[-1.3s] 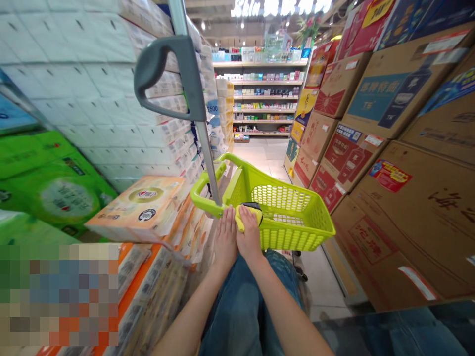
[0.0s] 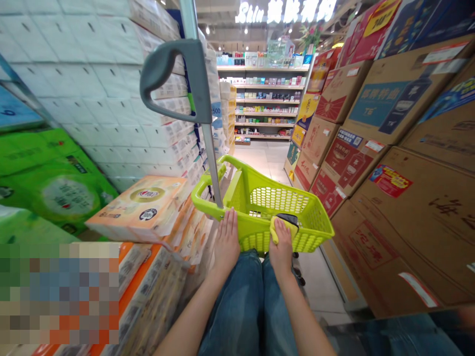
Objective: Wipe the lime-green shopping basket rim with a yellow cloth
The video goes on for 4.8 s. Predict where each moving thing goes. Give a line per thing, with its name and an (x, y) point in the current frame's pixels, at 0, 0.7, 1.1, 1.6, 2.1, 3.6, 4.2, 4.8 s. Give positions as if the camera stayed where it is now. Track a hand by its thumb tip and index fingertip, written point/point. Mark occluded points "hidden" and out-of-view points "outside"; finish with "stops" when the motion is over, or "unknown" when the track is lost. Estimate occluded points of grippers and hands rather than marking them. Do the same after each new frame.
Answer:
yellow cloth with dark gray backing: (284, 225) (283, 225) (259, 218) (260, 218) (297, 227) (297, 227) (271, 221) (252, 215)
left hand: (231, 235)/(236, 212) (231, 235)/(236, 213) (230, 234)/(236, 213) (236, 231)/(236, 212) (239, 230)/(236, 211) (238, 230)/(236, 212) (238, 230)/(236, 212) (235, 232)/(236, 212)
right hand: (273, 235)/(272, 218) (273, 235)/(273, 218) (254, 234)/(251, 215) (251, 229)/(251, 212) (287, 236)/(288, 223) (287, 238)/(289, 223) (265, 235)/(264, 218) (242, 231)/(240, 210)

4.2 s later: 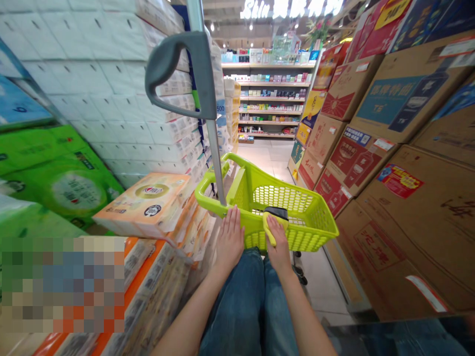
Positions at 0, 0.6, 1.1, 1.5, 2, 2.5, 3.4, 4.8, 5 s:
yellow cloth with dark gray backing: (275, 220) (255, 213) (276, 219) (274, 220) (256, 213) (293, 224) (252, 213) stops
right hand: (268, 234)/(267, 217) (245, 228)/(243, 207) (271, 238)/(269, 217) (264, 232)/(265, 213) (249, 233)/(245, 211) (288, 244)/(285, 222) (246, 231)/(241, 208) (243, 224)/(239, 207) (249, 228)/(245, 209)

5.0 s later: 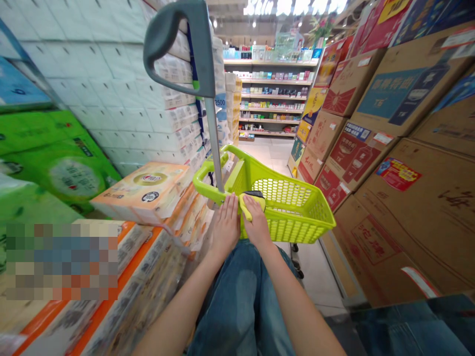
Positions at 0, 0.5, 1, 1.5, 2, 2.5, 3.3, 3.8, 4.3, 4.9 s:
yellow cloth with dark gray backing: (252, 202) (282, 210) (280, 211) (251, 201) (276, 210) (293, 214) (252, 202) (287, 213) (250, 202) (264, 206)
right hand: (246, 214)/(242, 197) (276, 224)/(272, 206) (268, 221)/(269, 203) (243, 213)/(240, 195) (270, 223)/(267, 205) (281, 224)/(282, 207) (244, 214)/(241, 196) (281, 226)/(278, 208) (241, 215)/(240, 197) (257, 222)/(254, 202)

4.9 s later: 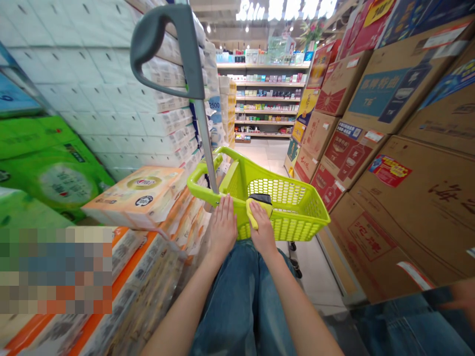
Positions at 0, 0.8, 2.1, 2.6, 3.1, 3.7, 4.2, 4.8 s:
yellow cloth with dark gray backing: (259, 206) (245, 202) (278, 211) (322, 223) (321, 234) (286, 222) (314, 233) (279, 218)
left hand: (234, 216)/(232, 197) (230, 218)/(231, 198) (261, 217)/(264, 195) (271, 226)/(279, 209) (261, 227)/(272, 213) (261, 230)/(267, 212) stops
right hand: (253, 222)/(248, 202) (236, 215)/(234, 197) (271, 219)/(266, 205) (315, 224)/(309, 215) (318, 242)/(313, 228) (275, 231)/(278, 216) (306, 247)/(308, 230) (269, 230)/(271, 212)

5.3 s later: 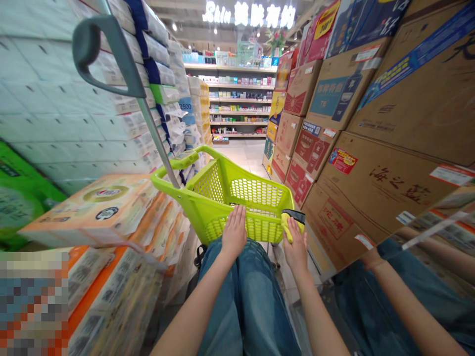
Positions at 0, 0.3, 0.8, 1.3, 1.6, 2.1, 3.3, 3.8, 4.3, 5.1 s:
yellow cloth with dark gray backing: (292, 221) (274, 217) (276, 219) (265, 214) (266, 215) (277, 217) (262, 214) (281, 219) (272, 216) (260, 214)
right hand: (285, 232)/(287, 218) (262, 228)/(265, 211) (273, 239)/(269, 219) (256, 228)/(256, 210) (263, 231)/(259, 213) (267, 231)/(268, 213) (261, 232)/(256, 213) (272, 232)/(273, 215) (270, 239)/(265, 216) (256, 232)/(252, 211)

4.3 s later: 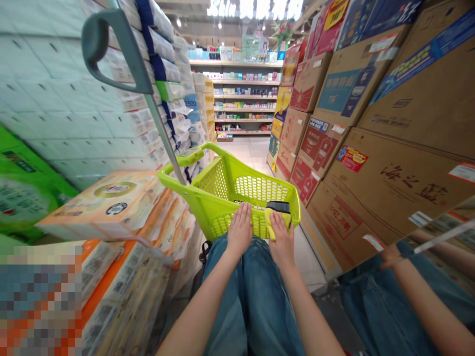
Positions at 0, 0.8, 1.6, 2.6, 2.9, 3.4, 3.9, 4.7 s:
yellow cloth with dark gray backing: (278, 214) (266, 211) (276, 212) (297, 220) (262, 210) (294, 219) (277, 214) (299, 220)
right hand: (275, 237)/(270, 214) (262, 230)/(257, 209) (266, 225)/(266, 209) (287, 229)/(289, 215) (255, 223)/(253, 206) (290, 232)/(287, 217) (267, 224)/(267, 209) (294, 231)/(294, 217)

